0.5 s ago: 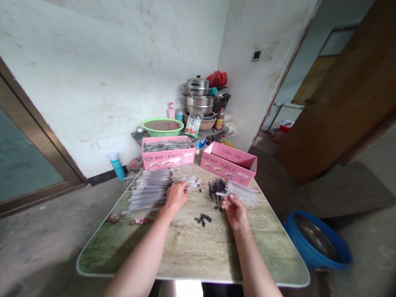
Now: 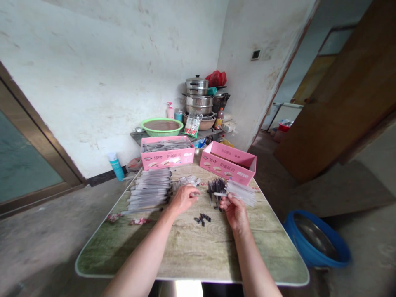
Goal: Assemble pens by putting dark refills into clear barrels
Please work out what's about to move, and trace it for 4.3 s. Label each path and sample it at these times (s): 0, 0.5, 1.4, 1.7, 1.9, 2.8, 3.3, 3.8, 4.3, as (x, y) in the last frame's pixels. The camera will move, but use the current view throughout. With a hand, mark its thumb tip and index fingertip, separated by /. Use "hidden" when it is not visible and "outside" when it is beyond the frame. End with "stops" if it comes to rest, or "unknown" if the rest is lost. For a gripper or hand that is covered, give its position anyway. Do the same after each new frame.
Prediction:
clear pen barrel: (223, 195) (222, 194) (236, 195) (226, 193) (217, 195) stops
small black pen tip: (208, 219) (209, 216) (197, 189) (200, 190) (203, 192) (205, 195) hidden hidden hidden
left hand: (197, 199)/(202, 196) (210, 214)/(215, 215) (199, 192)/(199, 189) (201, 191)/(201, 189) (203, 193)/(203, 190) (206, 195)/(205, 193) (205, 190)/(206, 191) (208, 197)/(205, 195) (209, 196)/(205, 194)
right hand: (228, 196)/(229, 196) (227, 196)/(228, 195) (241, 197)/(243, 198) (231, 196)/(231, 194) (222, 196)/(222, 194) stops

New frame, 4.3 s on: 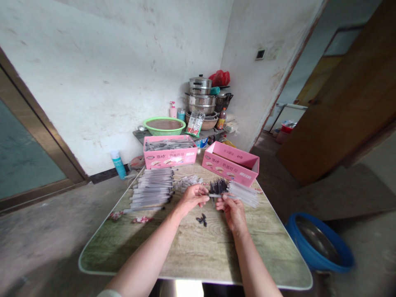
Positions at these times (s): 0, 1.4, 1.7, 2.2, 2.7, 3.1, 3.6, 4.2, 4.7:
clear pen barrel: (217, 196) (225, 200) (226, 200) (209, 197) (208, 198) (208, 200) (207, 196) (135, 175) hidden
left hand: (211, 196)/(207, 194) (188, 185)/(190, 183) (195, 195)/(196, 196) (197, 187)/(202, 186) (203, 188)/(205, 189) (206, 191)/(208, 193) (202, 187)/(205, 184) (146, 173)/(145, 170) (144, 175)/(141, 169)
right hand: (223, 196)/(223, 195) (229, 194)/(227, 198) (227, 194)/(221, 193) (213, 201)/(209, 203) (211, 202)/(207, 204) (211, 203)/(213, 214) (213, 200)/(211, 208) (241, 195)/(236, 196) (242, 203)/(242, 202)

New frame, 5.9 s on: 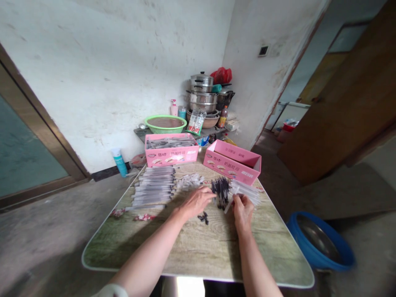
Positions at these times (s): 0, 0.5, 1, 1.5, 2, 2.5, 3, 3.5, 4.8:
clear pen barrel: (231, 205) (227, 201) (228, 198) (242, 194) (232, 194) (233, 192) (232, 193) (230, 194) (223, 194)
small black pen tip: hidden hidden hidden hidden hidden hidden hidden (218, 206) (213, 194)
left hand: (210, 200)/(218, 198) (206, 201)/(207, 198) (201, 194)/(202, 194) (204, 196)/(205, 198) (207, 196)/(209, 197) (199, 188)/(204, 184) (220, 212)/(227, 212) (217, 209)/(219, 210) (215, 194)/(213, 193)
right hand: (236, 194)/(234, 200) (231, 193)/(232, 197) (232, 194)/(233, 196) (246, 194)/(249, 197) (238, 193)/(241, 197) (238, 194)/(239, 195) (237, 195)/(237, 194) (235, 195)/(236, 195) (231, 194)/(232, 194)

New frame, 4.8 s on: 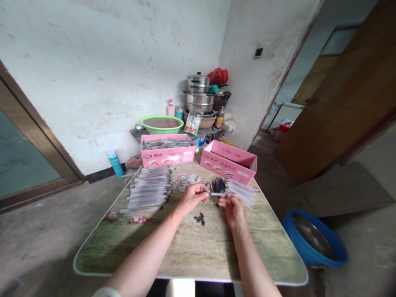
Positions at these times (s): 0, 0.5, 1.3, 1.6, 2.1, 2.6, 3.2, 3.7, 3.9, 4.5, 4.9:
left hand: (211, 194)/(209, 193) (211, 194)/(209, 193) (211, 194)/(207, 196) (208, 189)/(206, 196) (208, 191)/(206, 198) (209, 194)/(206, 196) (187, 181)/(189, 179) (182, 188)/(183, 189) (184, 193)/(189, 189) (201, 190)/(200, 187) (202, 192)/(198, 189)

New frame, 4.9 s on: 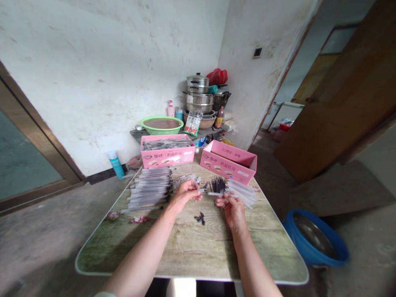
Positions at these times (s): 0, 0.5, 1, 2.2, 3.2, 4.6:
clear pen barrel: (217, 194) (214, 194) (214, 194) (221, 203) (207, 198) (135, 175)
left hand: (202, 191)/(198, 189) (204, 194)/(201, 191) (204, 193)/(201, 192) (201, 189)/(200, 188) (204, 189)/(205, 188) (142, 173)/(138, 171)
right hand: (225, 195)/(226, 194) (224, 195)/(226, 194) (223, 194)/(223, 194) (224, 193)/(222, 197) (210, 200)/(210, 210) (225, 192)/(221, 195)

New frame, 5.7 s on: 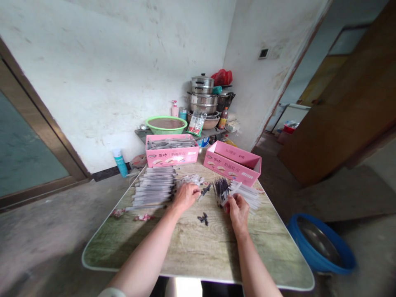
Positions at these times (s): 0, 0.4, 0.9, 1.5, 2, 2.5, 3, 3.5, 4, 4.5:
clear pen barrel: (232, 194) (229, 195) (239, 195) (234, 195) (237, 195) (230, 195) (228, 196) (225, 197) stops
dark pen refill: (205, 191) (207, 190) (211, 192) (215, 196) hidden hidden hidden hidden hidden hidden
left hand: (200, 194)/(202, 194) (203, 198)/(202, 200) (202, 194)/(204, 197) (205, 197)/(208, 199) (195, 184)/(199, 181) (204, 193)/(206, 197) (207, 193)/(209, 189) (213, 196)/(211, 194) stops
right hand: (230, 194)/(231, 202) (228, 194)/(229, 202) (241, 195)/(241, 197) (235, 194)/(236, 197) (238, 196)/(239, 196) (233, 195)/(233, 198) (230, 196)/(230, 196) (226, 196)/(227, 195) stops

